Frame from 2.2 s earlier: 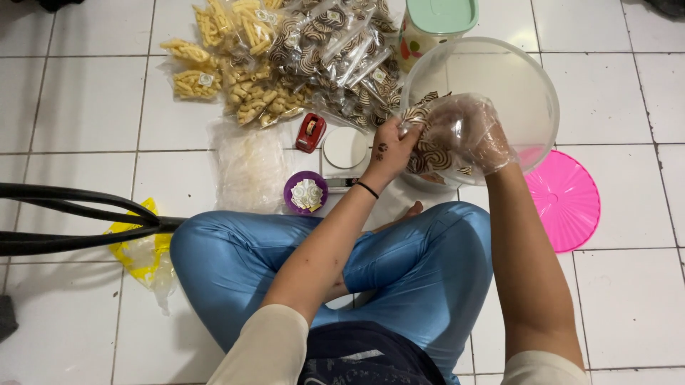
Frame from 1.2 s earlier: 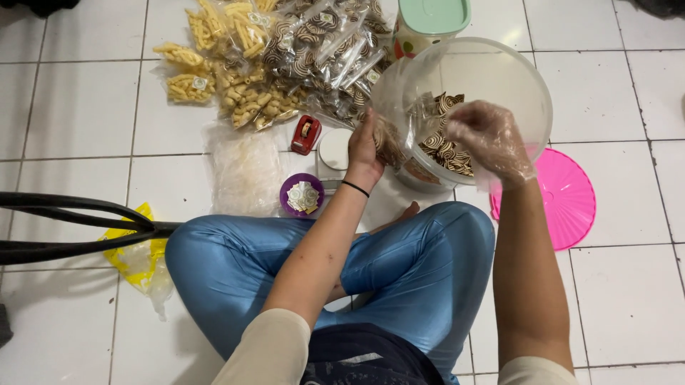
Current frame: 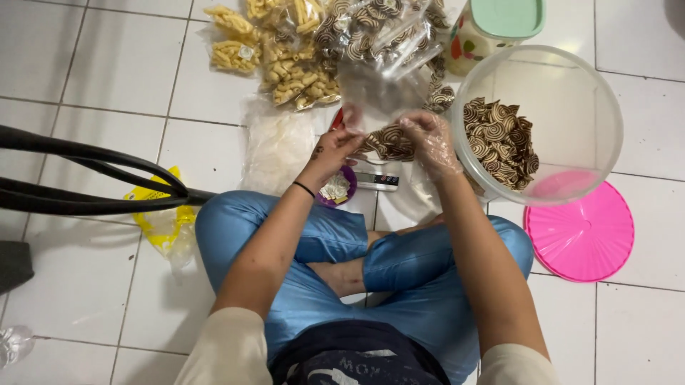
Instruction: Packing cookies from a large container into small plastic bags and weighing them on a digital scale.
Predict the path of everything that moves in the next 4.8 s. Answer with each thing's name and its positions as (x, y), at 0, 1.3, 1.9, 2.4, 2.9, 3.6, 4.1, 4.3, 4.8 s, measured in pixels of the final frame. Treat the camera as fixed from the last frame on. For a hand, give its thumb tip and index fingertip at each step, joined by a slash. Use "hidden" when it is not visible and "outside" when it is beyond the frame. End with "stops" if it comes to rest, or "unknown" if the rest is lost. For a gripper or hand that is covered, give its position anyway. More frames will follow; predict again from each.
clear plastic bag of swirl cookies: (383, 120) (383, 131) (381, 130) (385, 128) (314, 121) (283, 118) (293, 123) (296, 125) (309, 130)
left hand: (363, 138)/(361, 132) (332, 147)/(335, 148) (335, 147)/(338, 149) (342, 147)/(345, 153) (287, 113)/(294, 127) (260, 107)/(267, 120) (271, 108)/(274, 124) (275, 109)/(277, 124) (283, 111)/(288, 124)
right hand: (398, 120)/(397, 119) (409, 143)/(408, 146) (398, 139)/(416, 125) (394, 128)/(397, 127) (353, 143)/(343, 148) (362, 148)/(364, 145) (344, 159)/(350, 157) (338, 155)/(345, 155) (361, 119)/(363, 115)

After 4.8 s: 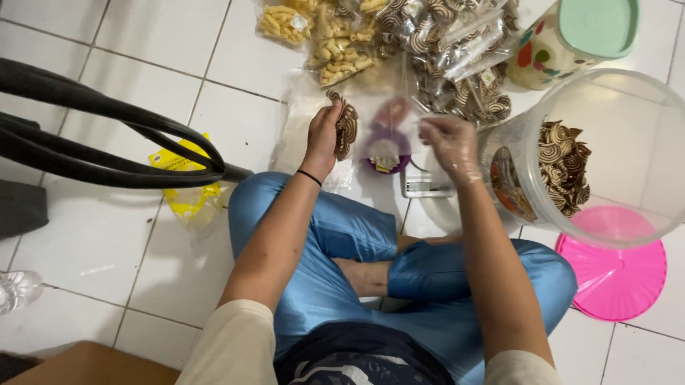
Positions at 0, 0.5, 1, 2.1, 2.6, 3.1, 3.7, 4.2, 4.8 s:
clear plastic bag of swirl cookies: (362, 124) (383, 140) (393, 156) (388, 168) (413, 162) (406, 172) (414, 169) (407, 167) (407, 169)
small paper label: hidden (452, 127) (411, 159) hidden hidden hidden hidden hidden hidden
left hand: (340, 100)/(342, 114) (367, 117)/(368, 126) (377, 131)/(379, 139) (388, 148)/(401, 164) (396, 150)/(397, 131) (394, 151)/(396, 150) (398, 150)/(405, 151) (385, 147)/(396, 143) (394, 153)/(394, 145)
right hand: (424, 123)/(425, 118) (461, 131)/(464, 126) (418, 157)/(422, 154) (428, 174)/(461, 108) (442, 152)/(449, 157) (427, 162)/(431, 164) (441, 163)/(439, 158) (438, 164)/(435, 153) (433, 168)/(434, 159)

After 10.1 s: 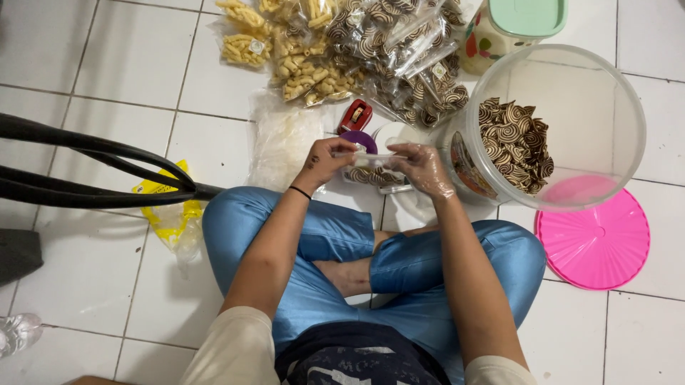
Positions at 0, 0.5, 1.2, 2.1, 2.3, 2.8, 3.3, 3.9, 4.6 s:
clear plastic bag of swirl cookies: (372, 170) (373, 175) (372, 165) (374, 175) (395, 142) stops
left hand: (355, 160)/(356, 146) (360, 163)/(362, 159) (353, 159)/(356, 149) (356, 162)/(356, 159) (351, 160)/(349, 147) (351, 172)/(345, 180) (349, 130)/(339, 123) (353, 122)/(353, 127) (340, 128)/(341, 134)
right hand: (390, 164)/(389, 147) (386, 165)/(385, 161) (395, 160)/(394, 150) (385, 167)/(385, 164) (412, 143)/(411, 143) (411, 141)/(413, 141) (412, 137)/(412, 138) (405, 139)/(407, 139) (406, 140)/(406, 139)

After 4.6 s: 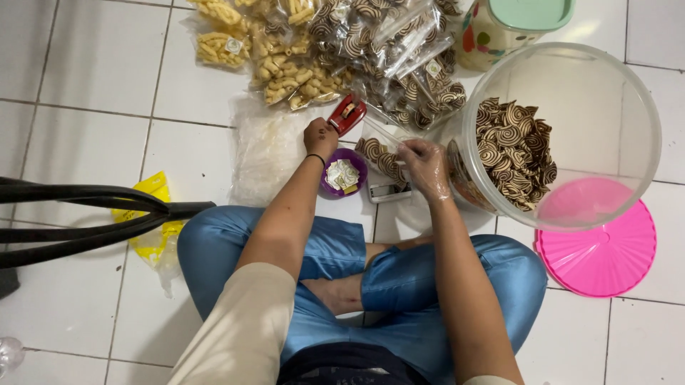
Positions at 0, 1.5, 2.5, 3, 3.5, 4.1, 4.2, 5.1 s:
clear plastic bag of swirl cookies: (383, 153) (369, 184) (373, 186) (375, 186) (378, 194) (368, 196) (366, 198) (359, 185)
left hand: (329, 127)/(330, 133) (365, 163)/(364, 152) (367, 166)/(367, 165) (362, 164)/(354, 167) (366, 181)/(368, 174) (362, 182)/(366, 183) (364, 183)/(367, 186) (337, 164)/(341, 163)
right hand: (399, 148)/(399, 147) (381, 168)/(382, 164) (379, 172)/(377, 166) (385, 170)/(380, 162) (376, 184)/(373, 175) (376, 192)/(373, 176) (370, 191)/(369, 179) (404, 164)/(405, 170)

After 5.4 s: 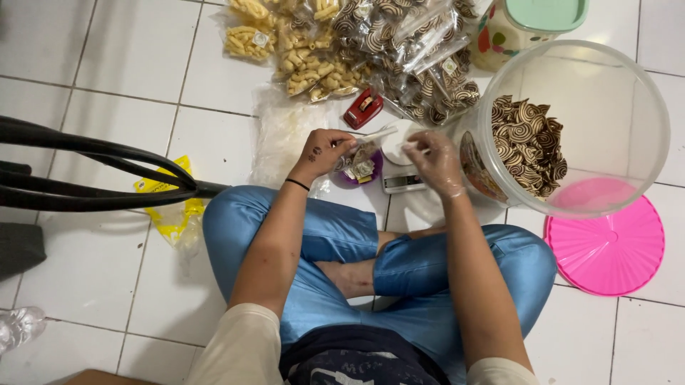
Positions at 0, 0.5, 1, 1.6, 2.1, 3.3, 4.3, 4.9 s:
clear plastic bag of swirl cookies: (362, 155) (366, 162) (367, 154) (445, 88) (449, 88) (455, 88) stops
empty clear plastic bag: hidden hidden hidden hidden hidden (288, 131) (312, 135) (339, 137)
left hand: (354, 145)/(357, 144) (365, 155)/(369, 155) (364, 134)/(367, 132) (353, 117)/(351, 114) (352, 125)/(352, 121) (268, 105)/(259, 103) (291, 117)/(287, 114) (309, 122)/(312, 124)
right hand: (405, 148)/(409, 141) (376, 166)/(378, 155) (384, 153)/(384, 149) (428, 93)/(433, 95) (432, 96)/(431, 109) (293, 143)/(298, 141) (338, 136)/(345, 133) (373, 127)/(375, 134)

